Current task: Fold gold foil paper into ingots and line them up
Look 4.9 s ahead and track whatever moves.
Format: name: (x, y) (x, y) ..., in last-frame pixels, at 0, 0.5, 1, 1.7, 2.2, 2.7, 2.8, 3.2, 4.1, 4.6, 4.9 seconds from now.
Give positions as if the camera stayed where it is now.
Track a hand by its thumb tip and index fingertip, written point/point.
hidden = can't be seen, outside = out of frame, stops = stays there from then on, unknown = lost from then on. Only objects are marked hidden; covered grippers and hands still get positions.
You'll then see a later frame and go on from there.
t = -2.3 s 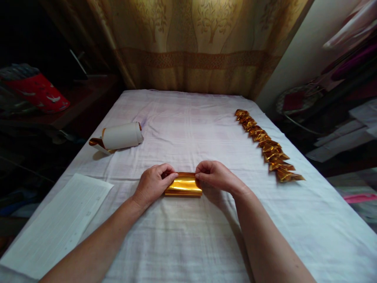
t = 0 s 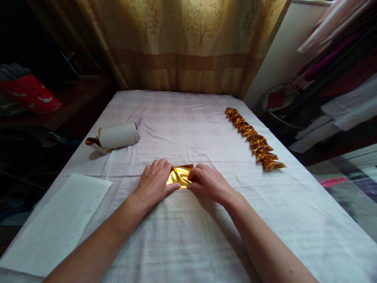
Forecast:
gold foil sheet with white backing: (179, 177) (182, 176) (180, 176) (168, 175) (177, 175) (178, 173) (178, 175) (178, 176) (180, 178) (180, 176) (180, 174)
left hand: (178, 184)/(172, 173) (180, 183)/(173, 173) (172, 185)/(172, 172) (165, 185)/(168, 168) (164, 185)/(168, 168) (190, 208)/(188, 183) (182, 209)/(182, 184) (173, 210)/(174, 185) (175, 189)/(172, 189) (175, 189)/(172, 188) (171, 183)/(168, 184)
right hand: (189, 184)/(191, 182) (198, 184)/(193, 181) (197, 184)/(193, 181) (173, 164)/(172, 153) (186, 168)/(187, 155) (189, 168)/(190, 156) (189, 168)/(189, 156) (191, 169)/(191, 153) (185, 191)/(187, 172) (187, 186)/(185, 183) (193, 181)/(191, 182)

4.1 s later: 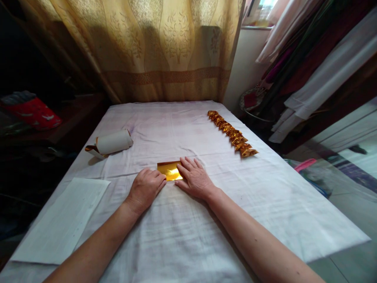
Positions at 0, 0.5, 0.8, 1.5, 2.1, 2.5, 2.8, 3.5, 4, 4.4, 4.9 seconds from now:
left hand: (166, 181)/(164, 182) (166, 180)/(164, 181) (162, 176)/(160, 178) (159, 173)/(156, 177) (158, 173)/(157, 177) (158, 173)/(157, 177) (158, 174)/(159, 173) (165, 174)/(162, 174) (164, 175)/(162, 173) (181, 191)/(181, 176) (161, 191)/(163, 176)
right hand: (175, 182)/(176, 167) (176, 177)/(175, 176) (181, 173)/(180, 174) (182, 169)/(185, 172) (182, 168)/(185, 172) (182, 168)/(184, 172) (182, 169)/(180, 169) (173, 170)/(177, 169) (183, 169)/(178, 171) (185, 170)/(183, 164) (185, 169)/(183, 164)

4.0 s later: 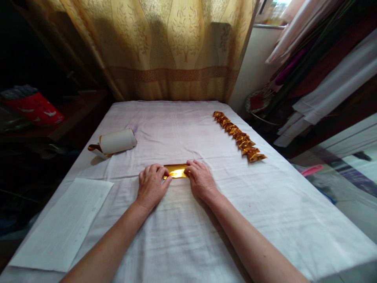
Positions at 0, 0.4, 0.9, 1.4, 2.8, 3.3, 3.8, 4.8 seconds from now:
gold foil sheet with white backing: (176, 171) (176, 170) (177, 171) (177, 169) (177, 172) (183, 161) (178, 165) (180, 169)
left hand: (169, 177)/(167, 176) (187, 196)/(187, 179) (166, 194)/(168, 179) (166, 192)/(168, 179) (166, 174)/(162, 175) (177, 182)/(180, 171) (177, 178)/(174, 173) (166, 180)/(175, 177)
right hand: (188, 172)/(184, 173) (190, 173)/(188, 166) (191, 172)/(188, 167) (171, 193)/(167, 177) (192, 176)/(190, 175) (194, 169)/(194, 171) (183, 183)/(176, 178) (190, 175)/(185, 176)

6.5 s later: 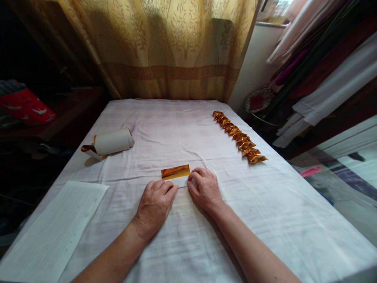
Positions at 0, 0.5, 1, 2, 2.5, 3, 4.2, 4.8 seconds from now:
gold foil sheet with white backing: (176, 176) (176, 176) (176, 176) (175, 182) (180, 182) (179, 180) (176, 180) (173, 178)
left hand: (173, 193)/(178, 188) (171, 199)/(175, 190) (166, 187)/(166, 184) (167, 180)/(164, 173) (176, 191)/(180, 184) (178, 197)/(177, 180) (170, 183)/(171, 181) (176, 198)/(176, 185)
right hand: (190, 180)/(189, 181) (191, 180)/(188, 181) (194, 180)/(188, 179) (191, 180)/(187, 181) (192, 174)/(190, 170) (196, 184)/(186, 175) (187, 177)/(185, 178) (186, 177)/(185, 178)

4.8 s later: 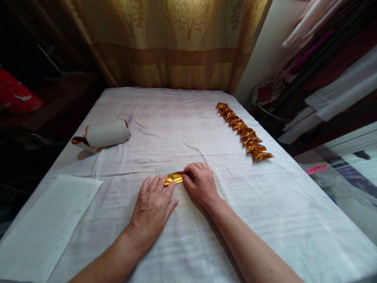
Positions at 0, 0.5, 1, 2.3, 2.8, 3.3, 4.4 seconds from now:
left hand: (173, 196)/(174, 182) (177, 199)/(175, 182) (176, 199)/(175, 182) (178, 199)/(179, 183) (163, 208)/(165, 188) (160, 200)/(162, 188) (171, 194)/(173, 192)
right hand: (185, 174)/(184, 176) (186, 174)/(183, 175) (188, 175)/(184, 176) (182, 183)/(178, 172) (177, 194)/(176, 174) (178, 193)/(177, 173) (187, 193)/(185, 175)

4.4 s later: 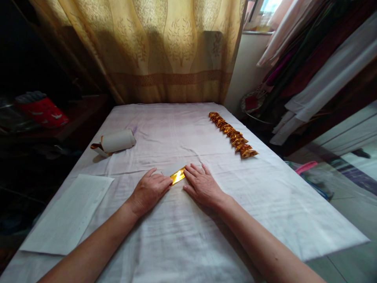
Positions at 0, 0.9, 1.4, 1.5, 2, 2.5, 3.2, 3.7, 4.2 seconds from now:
left hand: (170, 186)/(171, 185) (171, 183)/(171, 182) (168, 179)/(167, 181) (168, 179)/(167, 181) (169, 178)/(166, 181) (169, 179)/(166, 179) (168, 178)/(166, 178) (167, 178)/(167, 177) (173, 180)/(176, 176)
right hand: (184, 186)/(182, 172) (173, 183)/(174, 182) (174, 179)/(176, 182) (175, 178)/(177, 182) (177, 177)/(177, 180) (173, 178)/(176, 181) (177, 179)/(176, 181) stops

